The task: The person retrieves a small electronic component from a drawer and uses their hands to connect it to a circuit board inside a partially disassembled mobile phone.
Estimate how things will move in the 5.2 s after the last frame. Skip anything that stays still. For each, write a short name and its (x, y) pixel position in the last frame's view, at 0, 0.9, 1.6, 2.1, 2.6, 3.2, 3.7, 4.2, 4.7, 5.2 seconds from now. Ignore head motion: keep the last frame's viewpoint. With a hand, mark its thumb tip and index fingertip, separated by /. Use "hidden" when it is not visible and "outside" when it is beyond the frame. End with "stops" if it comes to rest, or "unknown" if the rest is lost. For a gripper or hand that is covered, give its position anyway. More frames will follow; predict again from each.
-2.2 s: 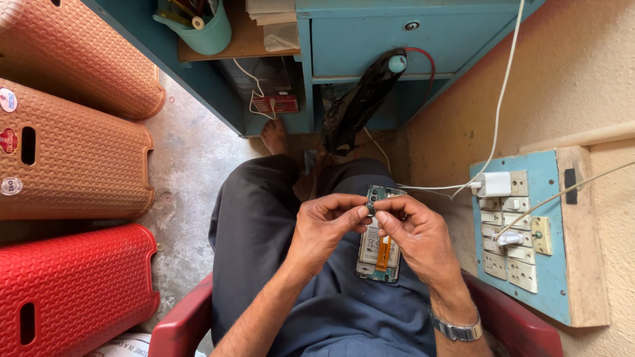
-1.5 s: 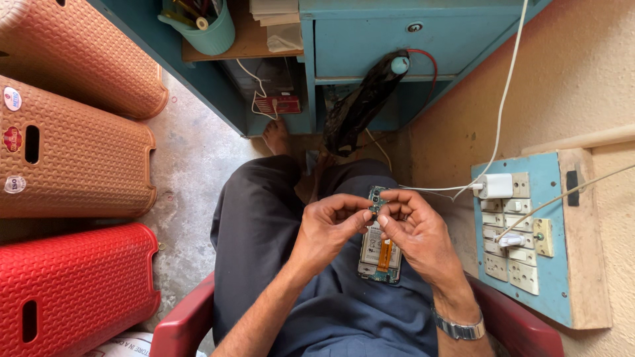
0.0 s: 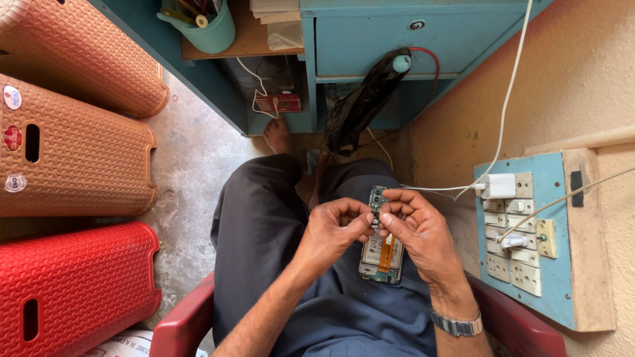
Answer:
left hand: (370, 216)/(373, 215) (372, 216)/(375, 213) (374, 218)/(376, 208) (368, 220)/(373, 201) (378, 217)/(377, 193) (376, 217)/(373, 195) (372, 215)/(372, 206) (378, 217)/(377, 202) (378, 223)/(378, 199) (378, 219)/(382, 213)
right hand: (385, 216)/(384, 195) (384, 218)/(384, 195) (387, 214)/(381, 198) (388, 214)/(384, 200) (389, 218)/(386, 204) (390, 217)/(388, 206) (405, 212)/(402, 202) (392, 219)/(388, 207) stops

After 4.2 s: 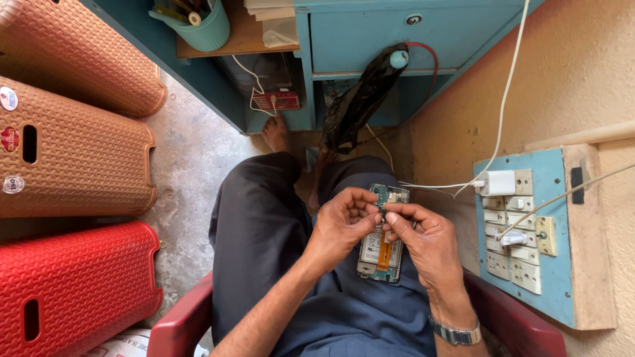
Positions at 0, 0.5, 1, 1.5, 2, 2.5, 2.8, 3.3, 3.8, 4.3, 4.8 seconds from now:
left hand: (377, 216)/(375, 201) (377, 222)/(377, 198) (376, 218)/(381, 212) (374, 216)/(381, 205) (375, 217)/(376, 199) (380, 218)/(387, 221) (380, 217)/(388, 221) (378, 216)/(382, 220) (379, 221)/(382, 225) (378, 221)/(379, 220) (377, 219)/(382, 216)
right hand: (391, 218)/(387, 206) (393, 217)/(388, 208) (395, 216)/(389, 206) (394, 217)/(390, 206) (392, 220)/(390, 213) (399, 220)/(397, 216) (400, 220)/(398, 211) (397, 221)/(394, 211) (392, 222)/(387, 211) stops

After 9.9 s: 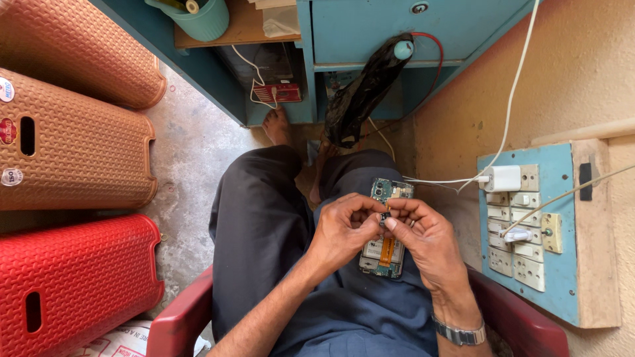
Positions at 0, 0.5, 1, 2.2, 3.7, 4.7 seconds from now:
right hand: (391, 221)/(390, 205) (391, 220)/(391, 203) (391, 216)/(395, 197) (389, 211)/(387, 201) (392, 213)/(386, 205) (383, 223)/(380, 222)

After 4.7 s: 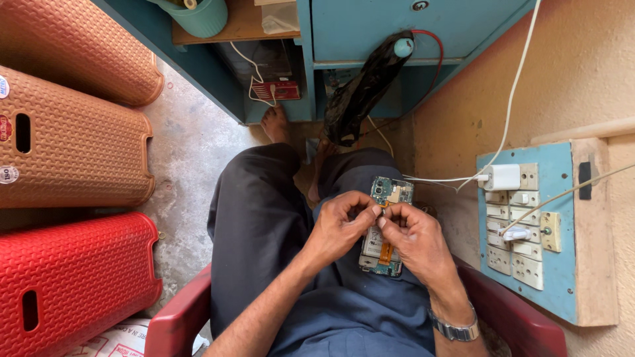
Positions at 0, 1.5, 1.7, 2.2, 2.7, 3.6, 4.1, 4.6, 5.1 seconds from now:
right hand: (381, 221)/(379, 220) (390, 223)/(384, 227) (385, 226)/(381, 228) (391, 220)/(388, 219) (390, 222)/(388, 221) (395, 217)/(391, 218) (394, 215)/(389, 217) (391, 218)/(389, 216) (386, 220)/(384, 215)

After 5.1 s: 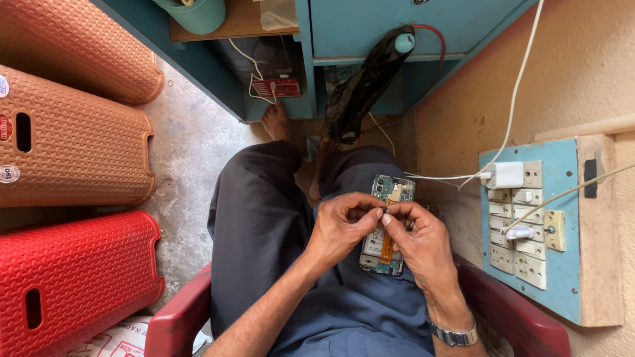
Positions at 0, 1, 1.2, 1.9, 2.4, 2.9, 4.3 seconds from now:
right hand: (385, 218)/(383, 213) (393, 211)/(389, 211) (395, 211)/(390, 212) (394, 211)/(391, 210) (396, 210)/(392, 211) (394, 213)/(391, 212) (389, 220)/(385, 202)

